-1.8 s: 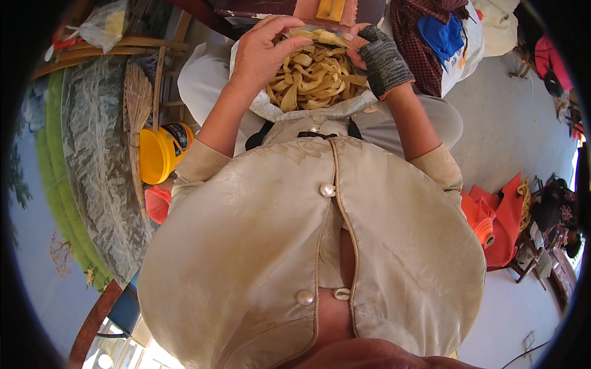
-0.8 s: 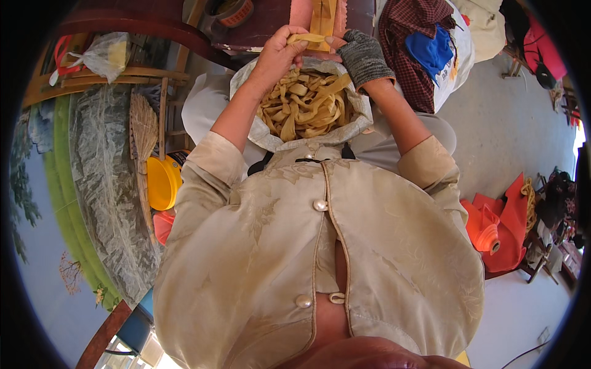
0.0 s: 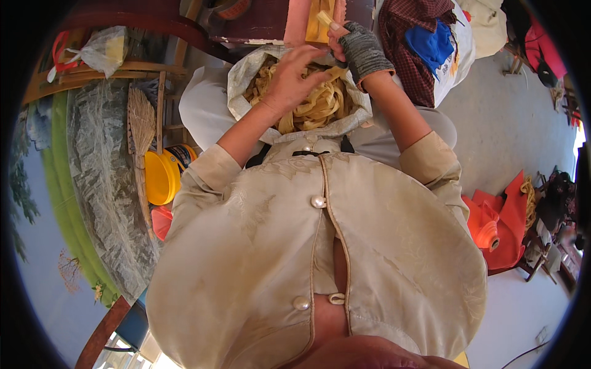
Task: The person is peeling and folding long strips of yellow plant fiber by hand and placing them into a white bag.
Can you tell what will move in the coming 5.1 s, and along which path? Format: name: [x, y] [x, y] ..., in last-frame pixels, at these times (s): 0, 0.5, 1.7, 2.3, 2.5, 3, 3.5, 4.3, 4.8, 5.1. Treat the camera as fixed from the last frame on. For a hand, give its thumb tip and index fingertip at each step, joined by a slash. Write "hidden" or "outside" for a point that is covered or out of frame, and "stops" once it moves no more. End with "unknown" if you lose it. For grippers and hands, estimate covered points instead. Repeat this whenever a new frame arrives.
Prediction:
long yellow fiber strip: [326, 19] hidden [309, 64] [302, 68] [298, 73] [313, 65] [307, 87] [311, 29] [319, 16] [338, 23]
left hand: [323, 73]/[321, 58] [301, 81]/[305, 94] [292, 74]/[298, 68] [296, 71]/[304, 65] [293, 64]/[299, 56] [295, 58]/[297, 56] [301, 82]/[310, 64] [295, 28]/[300, 23] [305, 16]/[302, 17] [291, 30]/[300, 28]

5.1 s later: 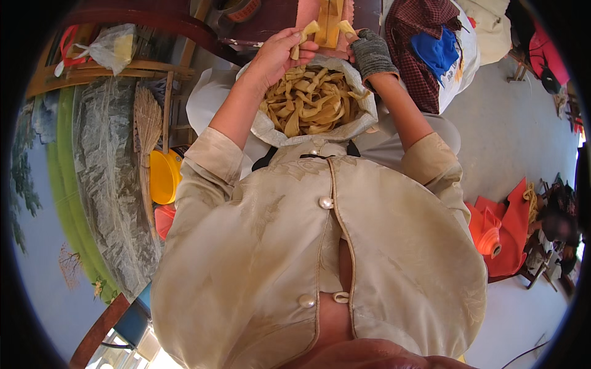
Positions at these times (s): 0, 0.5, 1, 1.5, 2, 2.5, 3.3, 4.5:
long yellow fiber strip: [346, 29] [326, 41] [292, 83] [303, 73] [307, 61] [310, 54] [302, 86] [301, 45]
left hand: [300, 34]/[308, 33] [299, 67]/[302, 61] [307, 78]/[320, 75] [294, 71]/[301, 59] [302, 66]/[304, 62] [306, 64]/[307, 59] [290, 79]/[300, 70] [303, 65]/[308, 72]
right hand: [344, 38]/[346, 39] [330, 56]/[333, 48] [296, 99]/[293, 91] [309, 68]/[310, 69] [309, 78]/[314, 63] [319, 60]/[315, 65] [303, 97]/[307, 94] [322, 91]/[327, 87]

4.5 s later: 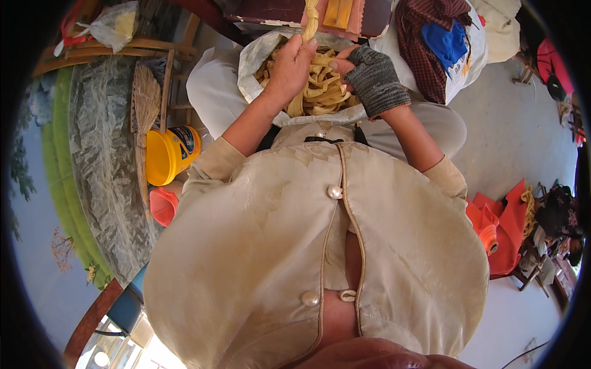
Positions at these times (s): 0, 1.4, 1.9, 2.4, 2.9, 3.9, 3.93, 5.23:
long yellow fiber strip: [311, 22] [330, 52] [333, 38] [344, 43] [319, 57] [337, 5] [341, 10] hidden
left hand: [313, 42]/[317, 50] [318, 53]/[329, 51] [322, 43]/[330, 40] [322, 47]/[324, 44] [312, 60]/[319, 51] [321, 4]/[320, 2] [325, 7]/[322, 5] [284, 52]/[294, 63]
right hand: [331, 69]/[335, 66] [334, 57]/[339, 51] [335, 44]/[339, 52] [370, 33]/[374, 37] [316, 61]/[325, 62] [353, 12]/[353, 11] [357, 16]/[358, 14] [289, 80]/[289, 78]

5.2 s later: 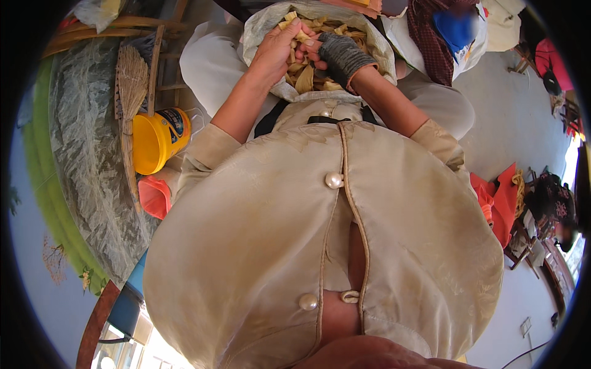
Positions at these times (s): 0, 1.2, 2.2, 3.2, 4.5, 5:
long yellow fiber strip: [300, 35] [393, 26] [350, 13] [256, 29] outside [346, 34]
left hand: [299, 22]/[309, 34] [314, 47]/[317, 47] [324, 16]/[325, 8] outside [342, 13]/[346, 33] [333, 28]/[354, 39]
right hand: [303, 52]/[301, 51] [468, 26]/[456, 24] [414, 33]/[390, 30] [336, 19]/[338, 15] [345, 12]/[340, 7] [347, 44]/[348, 35]

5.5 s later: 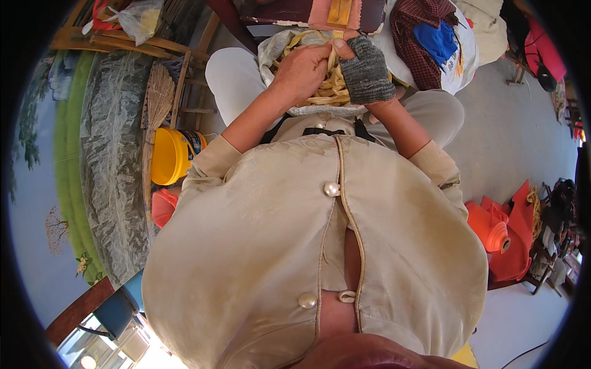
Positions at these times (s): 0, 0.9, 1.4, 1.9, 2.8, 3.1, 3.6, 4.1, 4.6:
long yellow fiber strip: [334, 46] [329, 21] [337, 11] [340, 27] [338, 11] [340, 8] [340, 15] [355, 21] [305, 56]
left hand: [327, 59]/[332, 57] [322, 23]/[329, 18] [335, 17]/[338, 17] [329, 30]/[338, 16] [326, 6]/[328, 8] [330, 5]/[327, 6] [327, 14]/[324, 12] [323, 32]/[319, 28] [321, 50]/[333, 52]
right hand: [337, 48]/[335, 43] [330, 29]/[334, 24] [343, 12]/[344, 19] [345, 24]/[350, 29] [347, 19]/[357, 26] [351, 14]/[356, 12] [353, 18]/[361, 23] [359, 28]/[363, 28] [310, 55]/[311, 52]

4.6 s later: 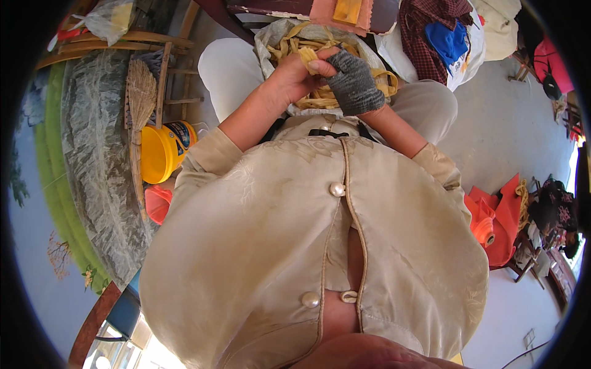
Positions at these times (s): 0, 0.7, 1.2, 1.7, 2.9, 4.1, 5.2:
long yellow fiber strip: [307, 59] [329, 42] [341, 30] [345, 20] [325, 34] [315, 16] [324, 47]
left hand: [324, 50]/[338, 52] [317, 33]/[333, 24] [331, 31]/[341, 29] [340, 31]/[343, 28] [318, 27]/[326, 18] [339, 50]/[346, 59] [325, 38]/[330, 32]
right hand: [315, 65]/[315, 58] [332, 33]/[325, 37] [345, 46]/[341, 28] [351, 25]/[349, 29] [331, 50]/[331, 47] [330, 27]/[336, 20] [326, 56]/[328, 52]

